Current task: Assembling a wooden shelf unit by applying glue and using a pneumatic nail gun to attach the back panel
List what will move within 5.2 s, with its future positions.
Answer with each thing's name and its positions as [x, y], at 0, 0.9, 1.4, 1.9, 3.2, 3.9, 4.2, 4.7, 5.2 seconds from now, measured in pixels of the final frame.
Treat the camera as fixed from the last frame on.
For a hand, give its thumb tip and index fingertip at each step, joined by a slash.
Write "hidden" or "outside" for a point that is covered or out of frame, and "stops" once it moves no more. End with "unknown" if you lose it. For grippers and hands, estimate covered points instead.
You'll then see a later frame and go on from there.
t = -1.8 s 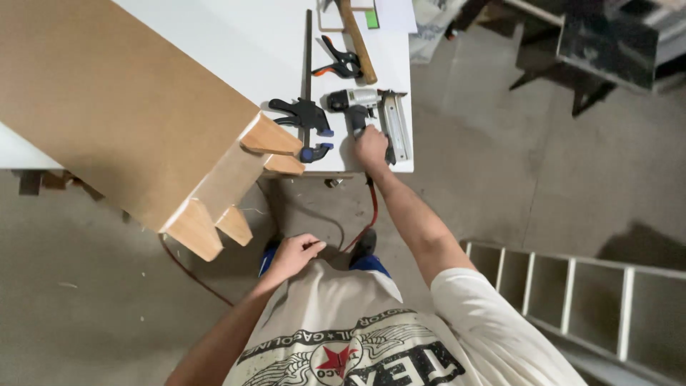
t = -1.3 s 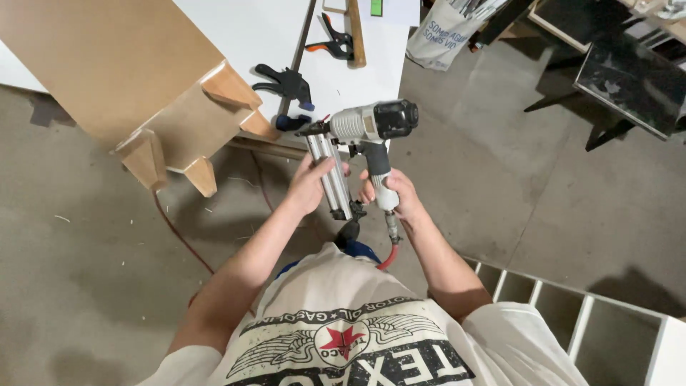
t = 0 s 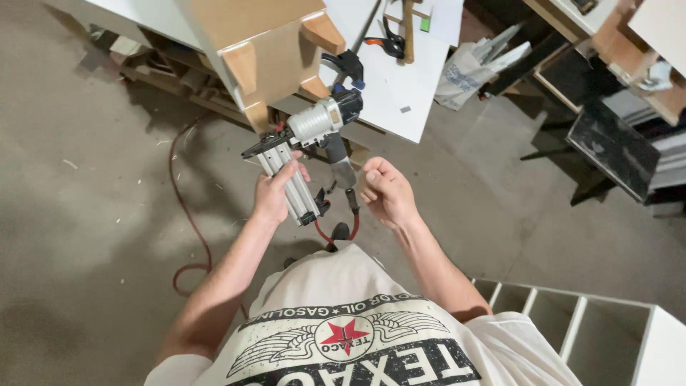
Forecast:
pneumatic nail gun: [311, 145] [340, 156] [339, 143] [326, 161] [268, 212] [272, 215] [270, 219] [261, 210] [275, 182]
wooden drawer: [332, 123] [332, 123] [332, 123] [332, 123] [299, 150] [282, 186] [282, 186] [284, 162] [299, 143]
gray strip of nails: hidden hidden hidden [354, 205] hidden [272, 130] [275, 116] [275, 116] hidden
left hand: [292, 163]/[296, 153] [328, 166]/[333, 173] [330, 180]/[335, 158] [304, 193]/[308, 175] [265, 229]/[261, 221] [268, 237]/[268, 234] [264, 243]/[264, 234] [258, 232]/[257, 229] [274, 199]/[270, 199]
right hand: [367, 176]/[366, 167] [336, 222]/[341, 210] [363, 165]/[348, 163] [336, 192]/[332, 198] [326, 193]/[330, 185] [282, 147]/[282, 144] [280, 162]/[280, 156] [308, 214]/[303, 206] [304, 156]/[317, 165]

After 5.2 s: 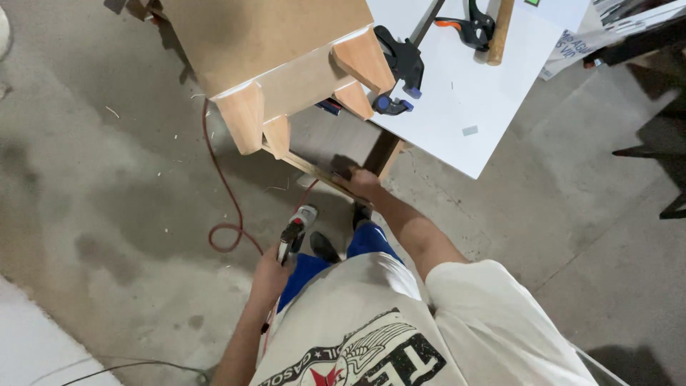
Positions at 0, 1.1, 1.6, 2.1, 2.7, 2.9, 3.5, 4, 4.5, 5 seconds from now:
pneumatic nail gun: [295, 231] [299, 222] [290, 224] [266, 223] [112, 282] [62, 343] outside outside outside outside
wooden drawer: [332, 150] [335, 148] [354, 133] [363, 131] [363, 131] [363, 131] [363, 131] hidden hidden hidden
gray strip of nails: [469, 131] [469, 131] [469, 131] [372, 192] [139, 340] outside outside hidden hidden hidden
left hand: [291, 256]/[288, 249] [293, 248]/[288, 238] [292, 256]/[276, 232] [270, 249]/[258, 261] [91, 354]/[113, 306] outside/[77, 352] outside outside outside outside
right hand: [335, 173]/[350, 176] [334, 200]/[338, 194] [374, 167]/[374, 160] [465, 132]/[468, 131] [155, 345]/[144, 335] outside outside outside outside outside

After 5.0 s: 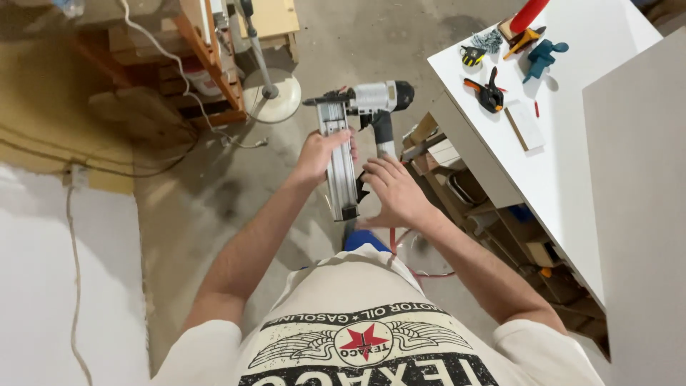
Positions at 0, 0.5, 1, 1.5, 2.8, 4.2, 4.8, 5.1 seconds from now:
pneumatic nail gun: [356, 123] outside outside outside outside [595, 22] stops
left hand: [358, 137]/[357, 143] [358, 31]/outside outside outside outside outside outside outside
right hand: [351, 224]/[362, 178] [354, 62]/[373, 49] outside outside outside [595, 12]/[585, 15] [668, 15]/[675, 13] [661, 20]/[669, 17]

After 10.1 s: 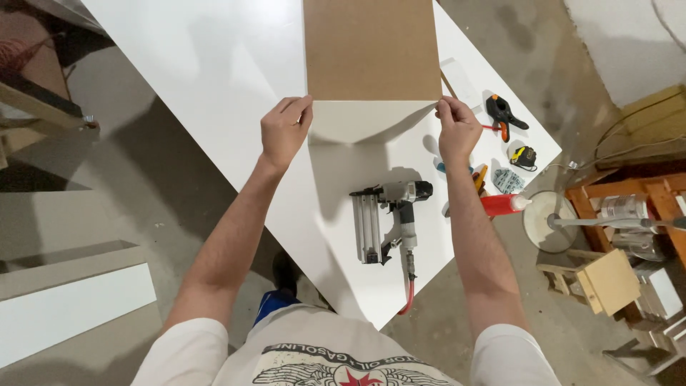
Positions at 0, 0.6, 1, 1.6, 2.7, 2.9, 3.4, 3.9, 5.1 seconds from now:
pneumatic nail gun: [389, 216] [389, 216] [389, 216] [389, 216] [385, 213] [389, 212] [417, 217] [350, 69] [342, 44]
blue-gray patterned rag: [508, 181] [508, 181] [508, 181] [562, 214] [321, 217] [323, 217] [317, 216] stops
left hand: [307, 104]/[310, 102] [306, 131]/[309, 120] [378, 243]/[384, 229] [420, 255]/[421, 247] [317, 223]/[321, 222] [309, 217]/[314, 207] [276, 100]/[287, 86] [306, 71]/[329, 62] [310, 79]/[330, 56]
right hand: [441, 101]/[443, 96] [445, 132]/[444, 127] [494, 240]/[490, 238] [573, 221]/[569, 220] [395, 217]/[413, 219] [394, 222]/[407, 221] [411, 238]/[415, 237] [346, 99]/[359, 139] [339, 78]/[348, 107]

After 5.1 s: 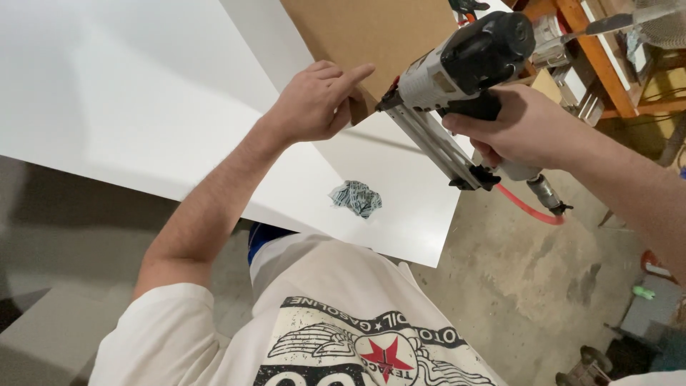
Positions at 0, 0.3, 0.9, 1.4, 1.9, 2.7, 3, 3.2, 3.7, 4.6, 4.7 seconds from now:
pneumatic nail gun: [456, 91] [453, 93] [534, 159] [497, 212] [495, 222] [546, 88] [525, 72] [524, 69] [528, 64] [542, 67] [541, 73]
left hand: [346, 99]/[371, 69] [345, 103]/[371, 71] [344, 98]/[371, 70] [422, 61]/[424, 59] [436, 58]/[451, 51] [454, 34]/[452, 41] [461, 29]/[442, 38] [458, 30]/[437, 36] [457, 32]/[450, 40] [454, 31]/[445, 39] [456, 28]/[440, 36]
right hand: [444, 118]/[486, 156] [443, 120]/[484, 159] [516, 182]/[521, 180] [478, 228]/[492, 251] [479, 239]/[486, 257] [537, 96]/[565, 126] [524, 68]/[543, 86] [525, 63]/[550, 96] [526, 63]/[551, 92] [541, 67]/[565, 94] [542, 74]/[554, 96]

